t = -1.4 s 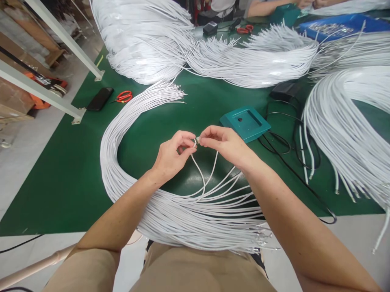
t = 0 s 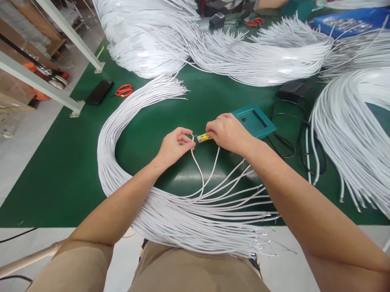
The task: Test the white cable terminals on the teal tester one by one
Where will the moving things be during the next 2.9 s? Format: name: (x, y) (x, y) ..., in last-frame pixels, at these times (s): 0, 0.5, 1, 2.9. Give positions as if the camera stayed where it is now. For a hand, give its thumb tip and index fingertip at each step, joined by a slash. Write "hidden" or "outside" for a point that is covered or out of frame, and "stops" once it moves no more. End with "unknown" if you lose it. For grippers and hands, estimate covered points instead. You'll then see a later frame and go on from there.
left hand: (196, 145)/(192, 135) (198, 147)/(195, 138) (198, 148)/(195, 139) (123, 179)/(96, 153)
right hand: (210, 131)/(209, 134) (217, 132)/(212, 136) (224, 121)/(226, 108) (137, 288)/(141, 250)

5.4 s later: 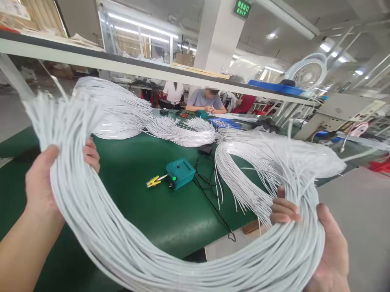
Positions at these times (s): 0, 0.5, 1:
bundle of white cables: (165, 274) (194, 165) (188, 135)
left hand: (59, 145)/(89, 138) (147, 118)/(152, 121) (177, 119)/(167, 115)
right hand: (314, 204)/(284, 187) (243, 128)/(233, 127) (212, 126)/(217, 124)

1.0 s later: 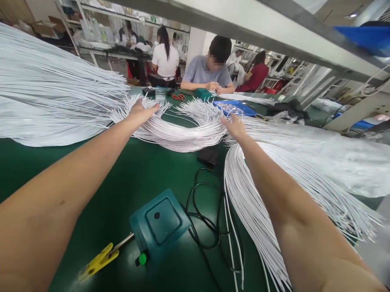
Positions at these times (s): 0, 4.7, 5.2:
bundle of white cables: (180, 135) (171, 127) (171, 127)

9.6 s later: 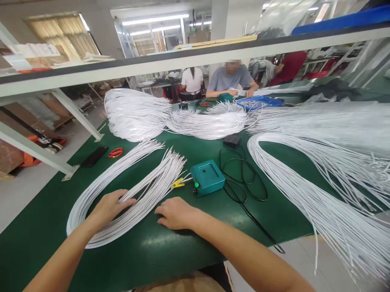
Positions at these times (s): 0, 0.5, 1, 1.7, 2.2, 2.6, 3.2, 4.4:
bundle of white cables: (79, 225) hidden hidden (79, 220) (80, 208) stops
right hand: (158, 221)/(156, 214) (156, 216)/(154, 215) (162, 208)/(160, 210) (160, 179)/(160, 179) (162, 172)/(165, 171) (162, 175)/(166, 174) (162, 172)/(166, 175) (165, 173)/(168, 177)

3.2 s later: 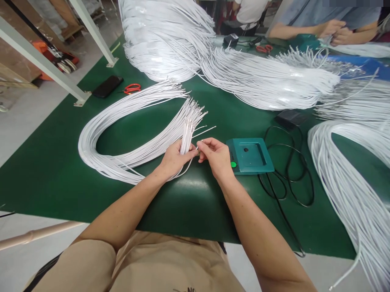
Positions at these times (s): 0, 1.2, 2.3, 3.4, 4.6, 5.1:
single white cable: (186, 169) (184, 169) (184, 174) (187, 180) (189, 192) (189, 192)
left hand: (197, 151)/(192, 151) (196, 151)/(191, 147) (196, 155)/(199, 142) (195, 161)/(197, 153) (193, 151)/(192, 146) (197, 156)/(191, 152)
right hand: (197, 141)/(199, 145) (199, 143)/(201, 148) (199, 147)/(197, 152) (212, 151)/(207, 150) (184, 167)/(189, 175) (192, 146)/(194, 149)

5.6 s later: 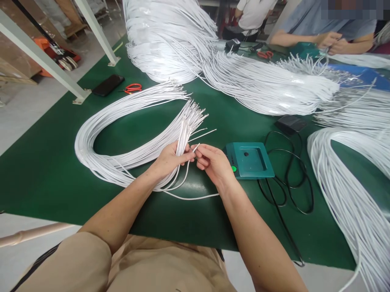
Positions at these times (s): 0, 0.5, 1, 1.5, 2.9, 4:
single white cable: (186, 177) (187, 180) (186, 178) (187, 180) (187, 183) (194, 199)
left hand: (196, 155)/(189, 152) (198, 159)/(192, 157) (195, 156)/(192, 153) (197, 158)/(199, 146) (197, 162)/(197, 155) (195, 157)/(193, 153)
right hand: (198, 146)/(198, 153) (200, 141)/(196, 151) (199, 145)/(194, 145) (199, 147)/(197, 151) (222, 149)/(226, 137) (198, 146)/(200, 152)

